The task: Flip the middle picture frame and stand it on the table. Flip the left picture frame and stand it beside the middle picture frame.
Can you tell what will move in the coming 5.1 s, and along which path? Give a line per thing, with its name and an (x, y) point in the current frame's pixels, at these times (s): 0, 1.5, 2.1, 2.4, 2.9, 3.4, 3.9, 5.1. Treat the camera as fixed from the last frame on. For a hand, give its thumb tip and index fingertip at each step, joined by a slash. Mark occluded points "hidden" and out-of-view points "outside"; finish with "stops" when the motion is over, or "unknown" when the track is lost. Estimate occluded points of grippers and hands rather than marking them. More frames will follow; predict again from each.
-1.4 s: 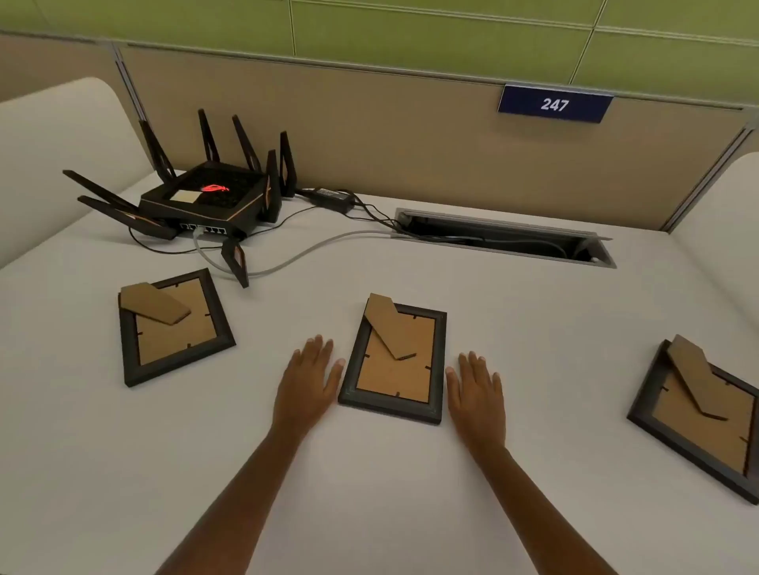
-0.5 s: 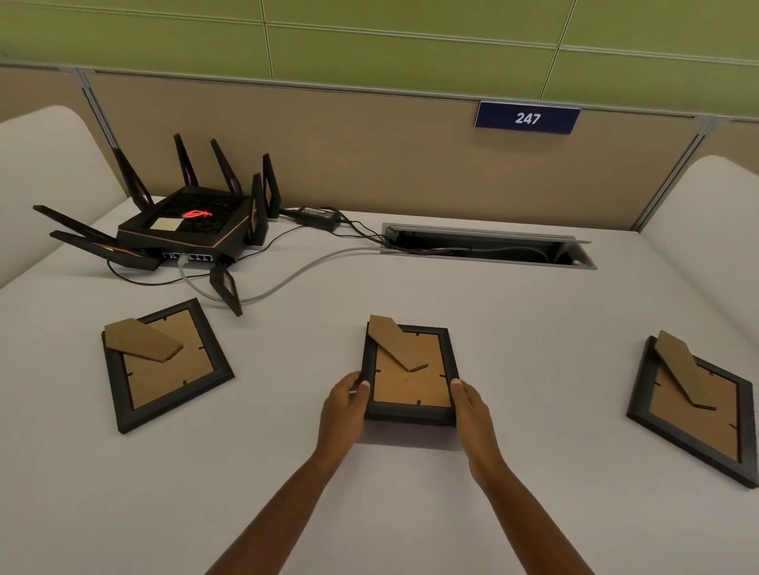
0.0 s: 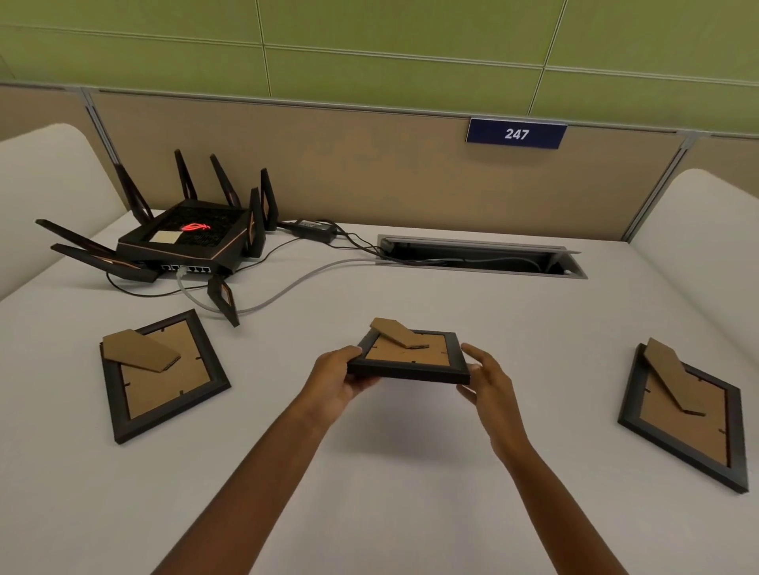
dark wooden picture frame with flower picture: (409, 352) (423, 350) (423, 330) stops
left hand: (363, 353)/(371, 354) (344, 319)/(386, 340) (360, 304)/(398, 314) (366, 301)/(402, 312) (361, 318)/(375, 321) (315, 369)/(297, 338) (226, 361)/(206, 344) (118, 403)/(88, 390)
right hand: (471, 364)/(460, 345) (473, 330)/(458, 328) (465, 316)/(452, 315) (465, 313)/(453, 314) (472, 329)/(470, 323) (422, 343)/(431, 320) (294, 352)/(296, 326) (201, 382)/(204, 393)

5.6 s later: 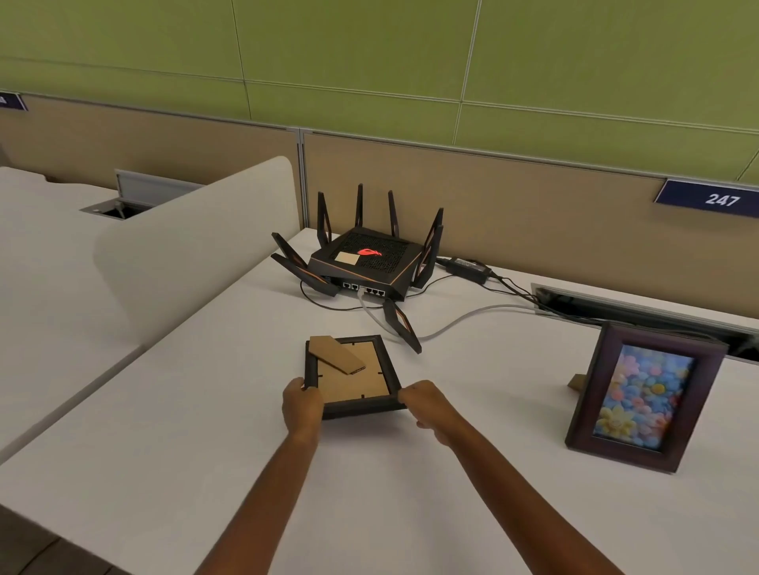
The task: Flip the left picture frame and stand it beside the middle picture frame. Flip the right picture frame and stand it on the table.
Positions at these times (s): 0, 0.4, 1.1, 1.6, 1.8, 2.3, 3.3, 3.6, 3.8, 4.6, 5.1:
dark wooden picture frame with donut picture: (352, 375) (362, 357) (416, 341) (452, 358) (460, 365) (491, 368) (499, 364) stops
left hand: (309, 398)/(308, 387) (322, 364)/(329, 361) (358, 314)/(377, 336) (383, 335)/(408, 366) (394, 332)/(426, 352) (431, 326)/(463, 341) (453, 327)/(488, 344) (463, 347)/(469, 341) (463, 377)/(443, 351) (464, 423)/(425, 388) (555, 464)/(478, 432)
right hand: (401, 393)/(400, 397) (409, 373)/(411, 351) (460, 337)/(454, 334) (500, 343)/(489, 340) (510, 347)/(498, 345) (542, 353)/(529, 348) (544, 353)/(545, 352) (540, 366)/(546, 357) (534, 390)/(549, 372) (523, 456)/(539, 431) (603, 504)/(599, 468)

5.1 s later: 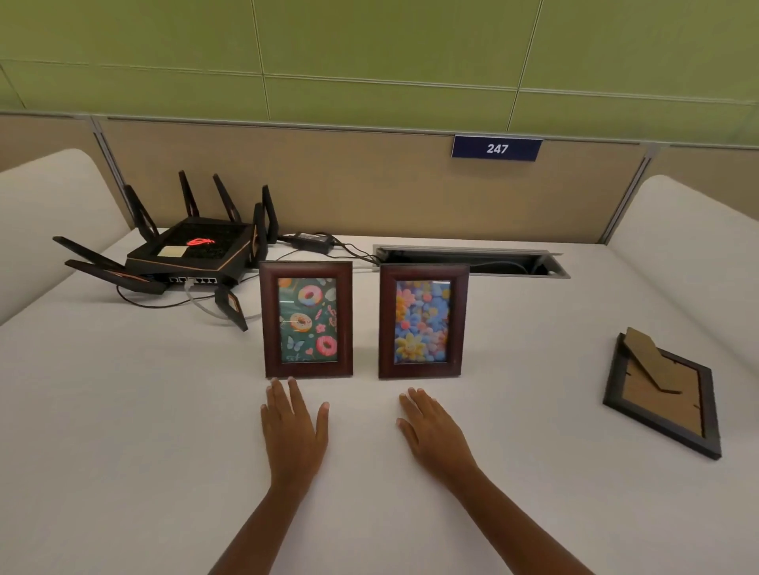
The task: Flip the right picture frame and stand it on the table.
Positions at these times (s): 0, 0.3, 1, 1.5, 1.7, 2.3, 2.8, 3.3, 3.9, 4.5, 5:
dark wooden picture frame with birthday picture: (664, 392) (664, 392) (664, 392) (646, 391) (646, 392) (644, 367) (639, 339) (589, 323) (547, 318) (535, 314) (537, 315)
left hand: (329, 394)/(293, 387) (412, 403)/(393, 398) (588, 392)/(562, 366) (647, 388)/(610, 372) (646, 377)/(616, 375) (634, 361)/(635, 358) (611, 317)/(622, 321) (533, 295)/(543, 334) (503, 294)/(514, 306) (487, 298)/(514, 305) (487, 309)/(495, 314)
right hand: (400, 416)/(403, 388) (463, 413)/(460, 388) (650, 399)/(649, 389) (688, 413)/(689, 404) (691, 398)/(697, 392) (729, 411)/(714, 387) (698, 356)/(695, 346) (647, 319)/(637, 319) (590, 309)/(578, 310) (567, 307)/(556, 308) (569, 312)/(562, 310)

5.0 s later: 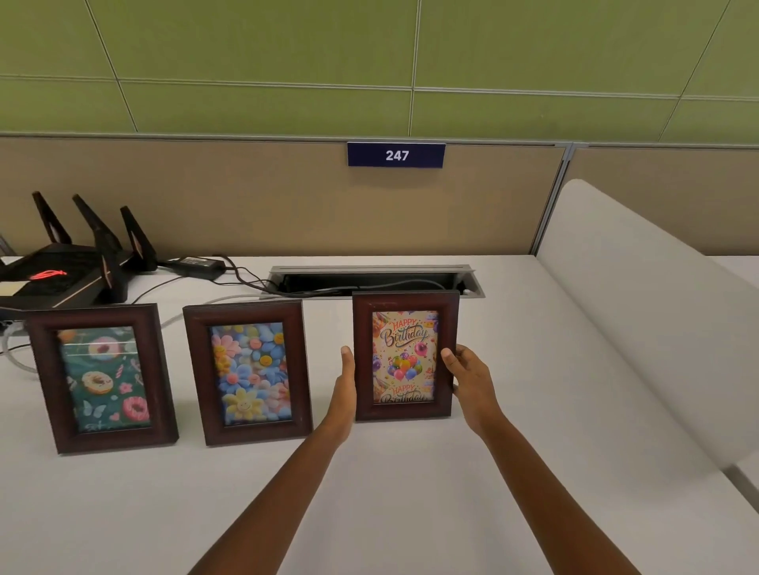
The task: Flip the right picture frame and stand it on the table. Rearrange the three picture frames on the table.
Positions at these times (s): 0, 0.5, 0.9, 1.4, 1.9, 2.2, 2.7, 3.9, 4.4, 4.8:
dark wooden picture frame with donut picture: (103, 378) (103, 378) (103, 378) (103, 378) (103, 378) (122, 377) (131, 378) outside outside outside
left hand: (347, 350)/(371, 352) (344, 391)/(348, 386) (325, 413)/(330, 400) (136, 411)/(154, 387) (33, 421)/(22, 399) (48, 409)/(58, 389) (57, 410)/(74, 397) outside outside outside
right hand: (445, 350)/(438, 347) (465, 392)/(469, 383) (413, 385)/(408, 377) (204, 405)/(204, 387) (126, 435)/(170, 393) (138, 429)/(180, 395) (143, 410)/(166, 400) outside outside outside

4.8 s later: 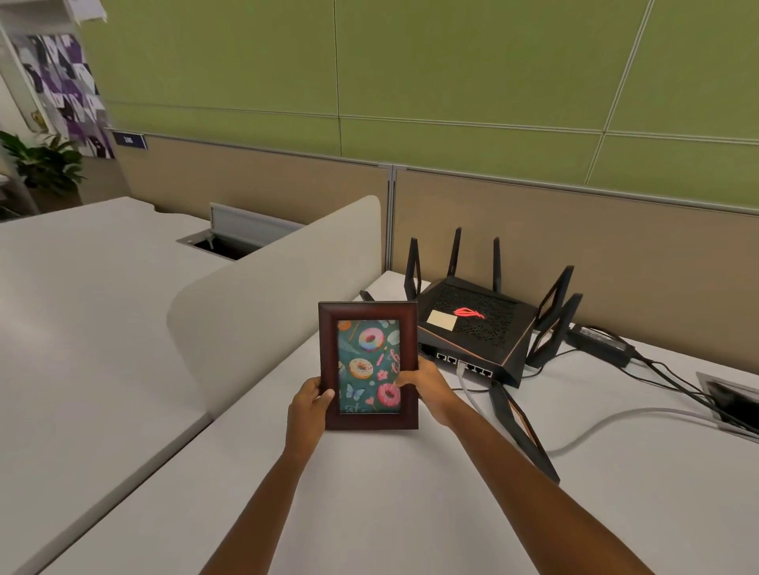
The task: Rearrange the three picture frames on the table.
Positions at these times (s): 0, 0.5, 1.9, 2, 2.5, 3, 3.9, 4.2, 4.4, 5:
dark wooden picture frame with donut picture: (369, 366) (372, 367) (382, 381) stops
left hand: (326, 390)/(327, 385) (339, 407)/(320, 392) outside outside outside outside outside (758, 464)/(740, 451) outside/(735, 450) outside/(701, 463)
right hand: (391, 388)/(384, 364) (392, 400)/(409, 369) outside outside outside outside outside outside outside outside

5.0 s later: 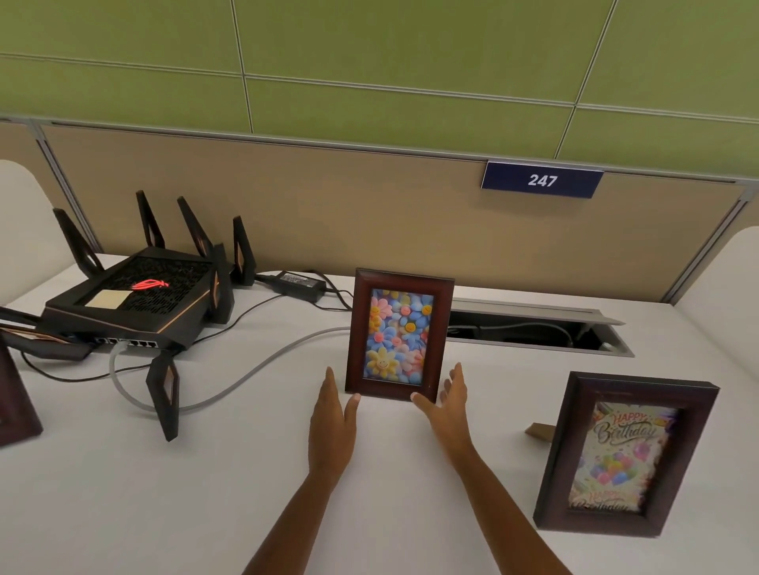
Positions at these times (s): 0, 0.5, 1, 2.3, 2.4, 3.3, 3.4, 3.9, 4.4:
dark wooden picture frame with birthday picture: (621, 456) (621, 456) (621, 456) (600, 455) (601, 458) (700, 402) (702, 392) (704, 375) (701, 374)
left hand: (355, 394)/(327, 368) (383, 451)/(358, 414) (440, 488)/(415, 448) (541, 484)/(530, 464) (535, 483)/(529, 467) (647, 417)/(634, 407) (652, 409)/(639, 399) (660, 386)/(647, 379) (655, 403)/(637, 390)
right hand: (409, 393)/(449, 365) (422, 462)/(443, 423) (488, 510)/(486, 453) (634, 482)/(626, 463) (637, 485)/(621, 458) (739, 419)/(724, 395) (741, 411)/(721, 387) (735, 393)/(714, 370) (730, 400)/(717, 379)

